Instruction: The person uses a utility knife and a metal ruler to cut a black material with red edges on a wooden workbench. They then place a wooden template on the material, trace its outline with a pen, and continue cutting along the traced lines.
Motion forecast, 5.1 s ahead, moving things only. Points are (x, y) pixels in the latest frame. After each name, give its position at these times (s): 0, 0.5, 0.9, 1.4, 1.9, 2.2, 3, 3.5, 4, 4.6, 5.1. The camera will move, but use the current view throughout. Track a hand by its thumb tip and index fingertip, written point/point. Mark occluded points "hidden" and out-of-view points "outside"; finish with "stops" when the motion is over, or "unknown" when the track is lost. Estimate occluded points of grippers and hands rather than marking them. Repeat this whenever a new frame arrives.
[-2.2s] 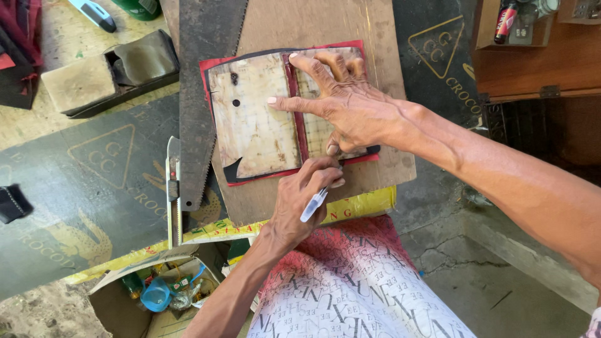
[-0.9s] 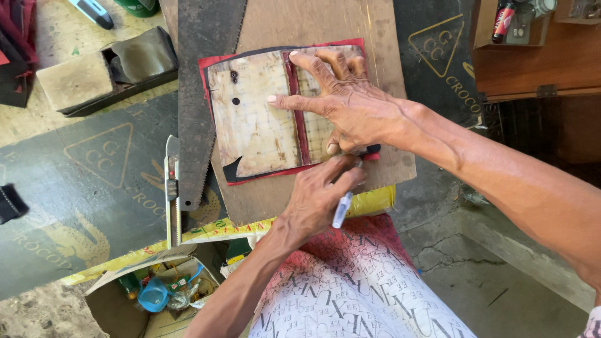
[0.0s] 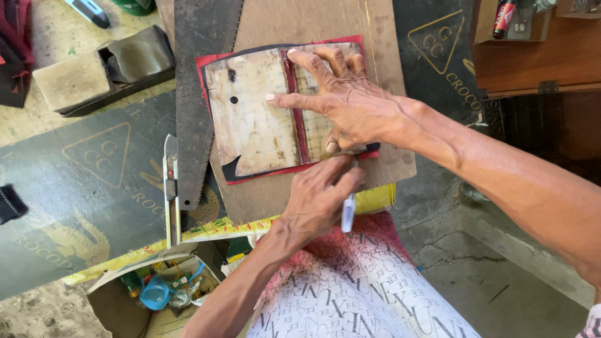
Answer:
clear ballpoint pen: (348, 208) (313, 208) (277, 190) (74, 176) (115, 178) stops
worn beige template with red stripe: (288, 109) (288, 109) (288, 109) (288, 109) (288, 109) (294, 117) (420, 22) (411, 17) stops
metal utility knife: (172, 190) (172, 190) (172, 190) (172, 190) (177, 193) (179, 187) (123, 190) (183, 215) (191, 207) (195, 208) (264, 233)
rusty handleless saw blade: (203, 64) (203, 64) (203, 64) (203, 64) (203, 64) (203, 64) (203, 64) (203, 64) (203, 64) (182, 12) (236, 46)
black zippered leather panel with red edges: (289, 111) (289, 111) (289, 111) (289, 111) (289, 111) (289, 111) (289, 111) (289, 111) (289, 111) (310, 118) (312, 110)
left hand: (348, 190)/(358, 174) (320, 193)/(326, 176) (301, 181)/(301, 170) (114, 196)/(101, 213) (171, 210)/(139, 197) (169, 205)/(154, 196) (116, 202)/(104, 200) (198, 202)/(173, 201) (205, 201)/(181, 201) (204, 206)/(185, 211) (265, 225)/(266, 219)
right hand: (339, 149)/(276, 107) (341, 144)/(274, 106) (340, 145)/(273, 108) (293, 141)/(258, 63) (291, 144)/(253, 66) (295, 123)/(275, 60) outside (361, 134)/(381, 70) (331, 145)/(365, 65) (370, 116)/(372, 84) (363, 101)/(367, 65)

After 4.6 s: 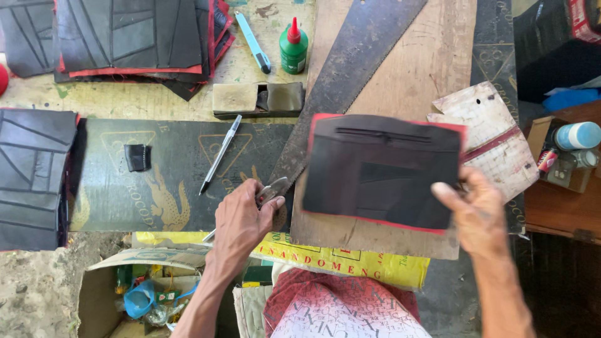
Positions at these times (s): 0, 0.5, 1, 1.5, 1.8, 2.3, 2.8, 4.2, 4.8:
metal utility knife: (257, 202) (300, 249) (298, 259) (300, 261) (298, 261) (300, 261) (300, 261) (302, 255) (225, 217)
rusty handleless saw blade: (346, 70) (362, 103) (357, 105) (358, 106) (354, 107) (352, 108) (350, 108) (349, 107) (338, 105)
left hand: (281, 199)/(262, 197) (318, 237)/(318, 234) (315, 242)/(313, 257) (315, 241)/(320, 256) (314, 240)/(320, 255) (315, 240)/(320, 256) (316, 240)/(321, 256) (316, 236)/(317, 257) (243, 212)/(234, 205)
right hand: (435, 188)/(442, 167) (430, 177)/(441, 154) (377, 155)/(387, 130) (342, 155)/(347, 126) (337, 156)/(342, 123) (336, 155)/(341, 124) (336, 155)/(340, 124) (334, 167)/(342, 121) (336, 128)/(345, 91)

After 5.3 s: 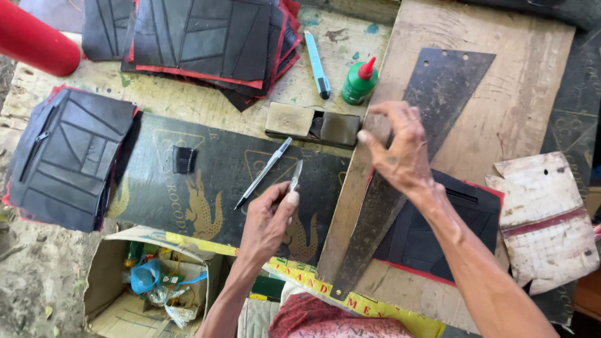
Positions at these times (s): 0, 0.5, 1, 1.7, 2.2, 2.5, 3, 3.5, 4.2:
clear ballpoint pen: (263, 173) (253, 169) (319, 210) (321, 217) stops
metal utility knife: (289, 192) (240, 179) (315, 212) (262, 141) (264, 115) (302, 145) (299, 144) (309, 155) (309, 152)
green oil bottle with red nozzle: (359, 83) (358, 80) (385, 102) (379, 110) (379, 108) (376, 107) (376, 77) (346, 64) (350, 63)
sharpening stone block: (313, 125) (313, 125) (313, 125) (313, 125) (310, 111) stops
left hand: (294, 195)/(294, 188) (244, 183)/(241, 174) (315, 220)/(309, 216) (271, 140)/(265, 131) (270, 117)/(267, 111) (305, 143)/(305, 130) (314, 145)/(317, 140) (320, 146)/(322, 137) (323, 145)/(324, 138)
right hand: (359, 139)/(370, 107) (349, 101)/(365, 64) (394, 107)/(375, 90) (386, 113)/(367, 97) (390, 113)/(367, 96) (383, 114)/(366, 96) (373, 92)/(375, 66) (342, 81)/(356, 48) (420, 145)/(421, 151)

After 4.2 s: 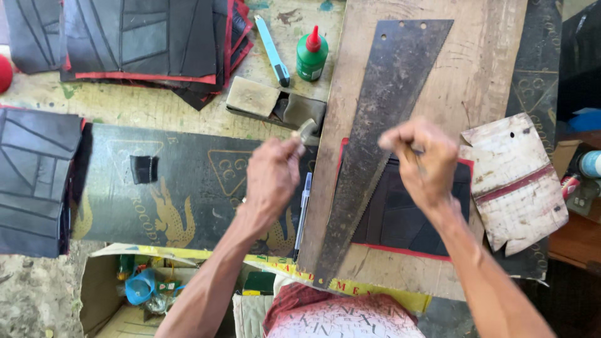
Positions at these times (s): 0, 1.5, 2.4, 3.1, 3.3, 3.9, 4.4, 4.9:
metal utility knife: (282, 155) (292, 154) (291, 154) (275, 147) (280, 149) (289, 151) (290, 150) (275, 141)
right hand: (390, 134)/(392, 139) (398, 179)/(407, 164) (398, 177)/(407, 162) (397, 179)/(407, 164) (397, 179)/(407, 164) (398, 178)/(407, 164) (398, 179)/(408, 163) (400, 175)/(409, 159)

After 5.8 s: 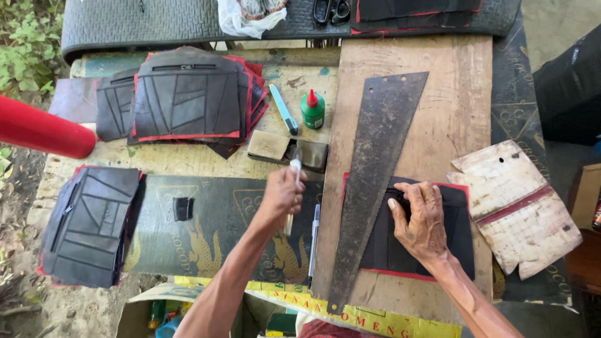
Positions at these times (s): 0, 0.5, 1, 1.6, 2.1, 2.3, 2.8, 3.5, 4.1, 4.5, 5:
metal utility knife: (293, 188) (296, 193) (286, 182) (288, 178) (292, 188) (290, 186) (294, 193) (295, 193) (293, 185) (287, 177) (293, 183)
left hand: (298, 175)/(305, 184) (297, 171)/(304, 185) (295, 166)/(290, 180) (292, 171)/(292, 182) stops

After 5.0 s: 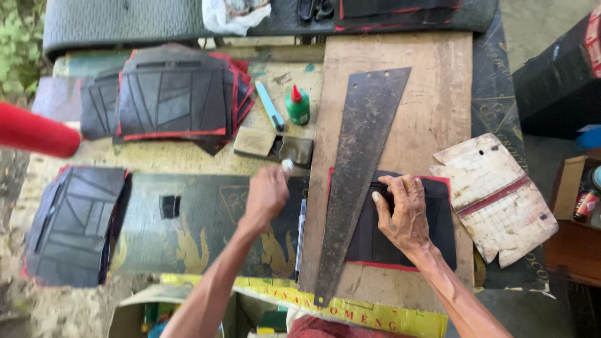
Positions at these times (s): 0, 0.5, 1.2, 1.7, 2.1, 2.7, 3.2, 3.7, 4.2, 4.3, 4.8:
metal utility knife: (280, 181) (283, 189) (285, 188) (279, 186) (285, 191) (267, 180) (276, 187) (281, 186) (283, 188) (275, 175) (268, 182)

